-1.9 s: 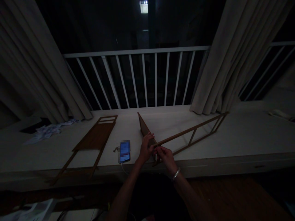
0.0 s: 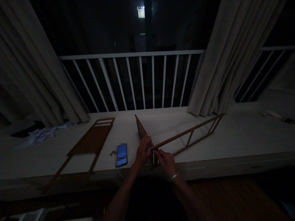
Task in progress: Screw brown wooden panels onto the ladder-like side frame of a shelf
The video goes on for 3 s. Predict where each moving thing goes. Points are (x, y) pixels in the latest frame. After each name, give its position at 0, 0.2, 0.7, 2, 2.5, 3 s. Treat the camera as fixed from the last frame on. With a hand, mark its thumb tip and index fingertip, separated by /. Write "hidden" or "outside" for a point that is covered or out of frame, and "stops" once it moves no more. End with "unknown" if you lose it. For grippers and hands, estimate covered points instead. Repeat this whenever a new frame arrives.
right hand: (156, 153)/(155, 154) (156, 153)/(156, 153) (155, 152)/(156, 154) (155, 152)/(156, 153) (155, 151)/(154, 156) (158, 160)/(160, 167)

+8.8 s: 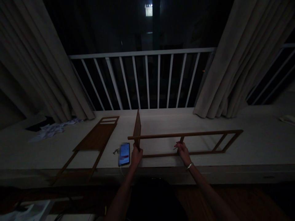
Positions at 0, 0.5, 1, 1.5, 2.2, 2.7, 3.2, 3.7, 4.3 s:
left hand: (140, 149)/(137, 143) (141, 148)/(133, 141) (149, 172)/(151, 162) (150, 173)/(152, 162) (150, 171)/(152, 161) (151, 173)/(152, 161) (148, 170)/(149, 162) (137, 158)/(135, 154) (136, 158)/(136, 156)
right hand: (179, 145)/(175, 147) (178, 145)/(175, 147) (176, 166)/(173, 164) (171, 162)/(170, 160) (171, 161)/(171, 162) (171, 161)/(171, 162) (171, 163)/(170, 163) (174, 159)/(173, 158) (176, 156)/(175, 156)

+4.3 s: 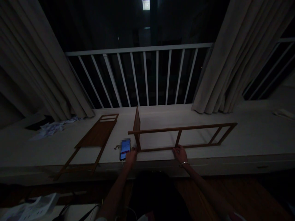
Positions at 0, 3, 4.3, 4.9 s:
ladder-like wooden side frame: (178, 138) (191, 140) stops
brown wooden shelf panel: (137, 126) (146, 132) stops
left hand: (137, 152)/(137, 151) (143, 142)/(143, 138) (144, 141)/(145, 144) (144, 131)/(147, 128)

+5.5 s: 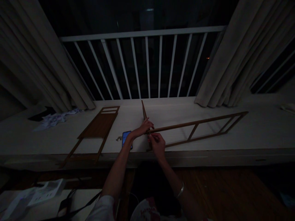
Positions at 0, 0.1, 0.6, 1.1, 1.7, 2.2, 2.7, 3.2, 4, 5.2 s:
left hand: (152, 125)/(155, 129) (152, 125)/(155, 129) (153, 120)/(154, 126) (157, 116)/(154, 124) (157, 119)/(152, 120) (156, 119)/(153, 120) stops
right hand: (152, 136)/(152, 135) (152, 136)/(151, 136) (152, 138)/(151, 139) (152, 137)/(150, 138) (152, 137)/(150, 139) (152, 137)/(151, 145) (152, 135)/(149, 137) (151, 137)/(153, 135) (153, 135)/(152, 137) (149, 138)/(147, 135)

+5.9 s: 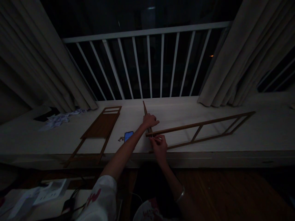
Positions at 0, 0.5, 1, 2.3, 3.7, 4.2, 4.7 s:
small metal hex key: (156, 138) (153, 138) (153, 136) (153, 135) (148, 135) (152, 137) (152, 137)
right hand: (152, 139)/(155, 137) (152, 138)/(151, 141) (153, 139)/(153, 141) (154, 137)/(156, 135) (152, 137)/(155, 136) (153, 140)/(153, 137) (152, 139)/(149, 141)

